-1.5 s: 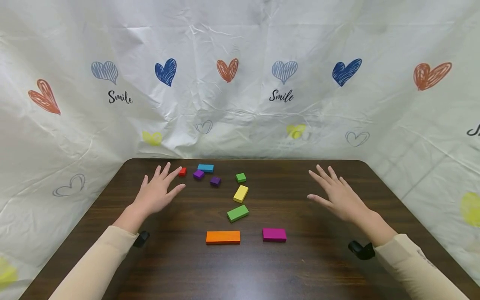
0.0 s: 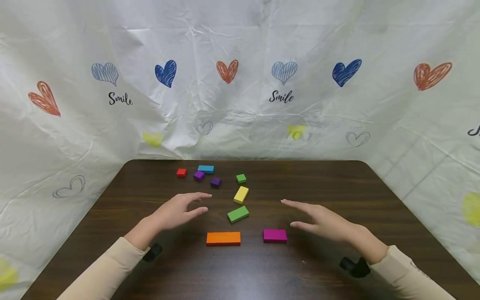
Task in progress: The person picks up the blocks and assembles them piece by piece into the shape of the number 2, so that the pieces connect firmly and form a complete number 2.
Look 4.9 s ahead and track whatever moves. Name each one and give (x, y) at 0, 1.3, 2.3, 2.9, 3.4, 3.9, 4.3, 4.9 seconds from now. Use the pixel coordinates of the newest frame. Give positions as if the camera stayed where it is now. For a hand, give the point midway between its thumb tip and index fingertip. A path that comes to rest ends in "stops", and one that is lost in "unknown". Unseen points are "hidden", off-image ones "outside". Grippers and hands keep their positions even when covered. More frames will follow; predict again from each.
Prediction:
magenta rectangular block: (275, 236) (275, 236) (275, 235) (272, 236) (271, 236) (269, 236) (267, 236) (264, 234)
left hand: (215, 204) (221, 234) (224, 241) (224, 241) (226, 240) stops
right hand: (293, 213) (287, 234) (281, 237) (279, 238) (278, 238) (276, 237) (274, 237) (270, 236)

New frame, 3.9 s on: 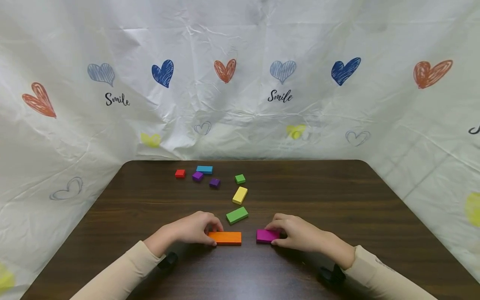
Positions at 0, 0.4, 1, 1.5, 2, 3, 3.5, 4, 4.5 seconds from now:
magenta rectangular block: (268, 237) (266, 237) (263, 235) (260, 235) stops
right hand: (276, 238) (273, 238) (270, 237) (267, 237) stops

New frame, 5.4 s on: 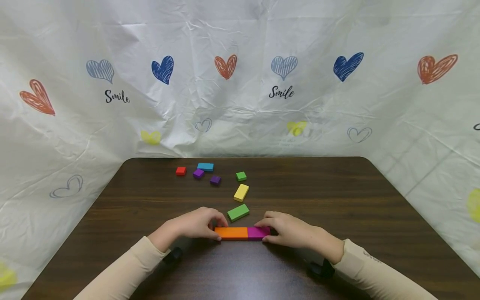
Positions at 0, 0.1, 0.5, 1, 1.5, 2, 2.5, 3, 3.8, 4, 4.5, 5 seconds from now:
green rectangular block: (239, 212) (239, 212) (239, 212) (239, 212) (239, 212) (239, 213) (233, 209) (225, 211) (220, 213) (221, 213) (224, 214) (226, 215)
left hand: (230, 234) (230, 230) (232, 208) (243, 207) (247, 209) (250, 213) (244, 209) (237, 211) (231, 212) (232, 212) (234, 212) (237, 214)

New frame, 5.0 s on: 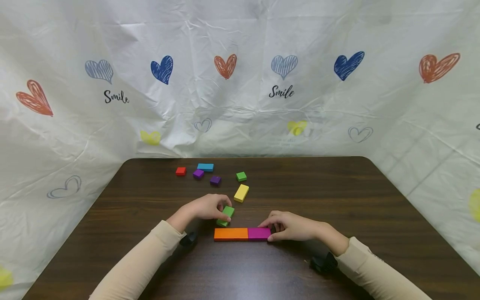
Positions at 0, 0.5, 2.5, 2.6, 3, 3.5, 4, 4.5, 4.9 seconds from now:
left hand: (237, 215) (237, 216) (239, 216) (239, 216) (239, 215) (232, 209) (226, 223) stops
right hand: (270, 236) (270, 236) (270, 235) (270, 236) (270, 236) (270, 235) (269, 234) (265, 211) (256, 193)

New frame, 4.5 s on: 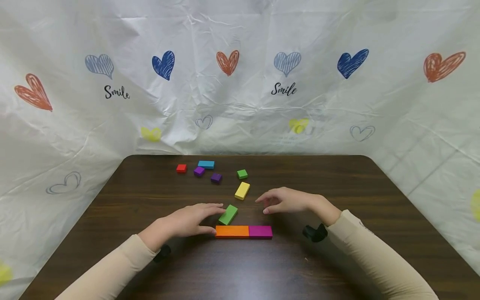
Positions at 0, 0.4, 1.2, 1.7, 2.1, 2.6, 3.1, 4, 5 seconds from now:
right hand: (267, 209) (257, 191) (248, 190) (246, 193) (245, 195) stops

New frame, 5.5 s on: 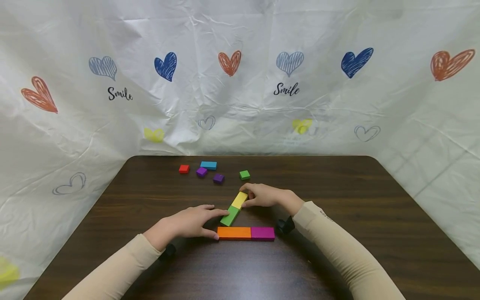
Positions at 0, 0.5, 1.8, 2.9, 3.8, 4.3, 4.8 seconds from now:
small green square block: (245, 175) (245, 175) (245, 175) (245, 182) (246, 184) stops
left hand: (230, 227) (230, 226) (233, 213) stops
right hand: (247, 199) (250, 192) (251, 176) (249, 183) (253, 185) stops

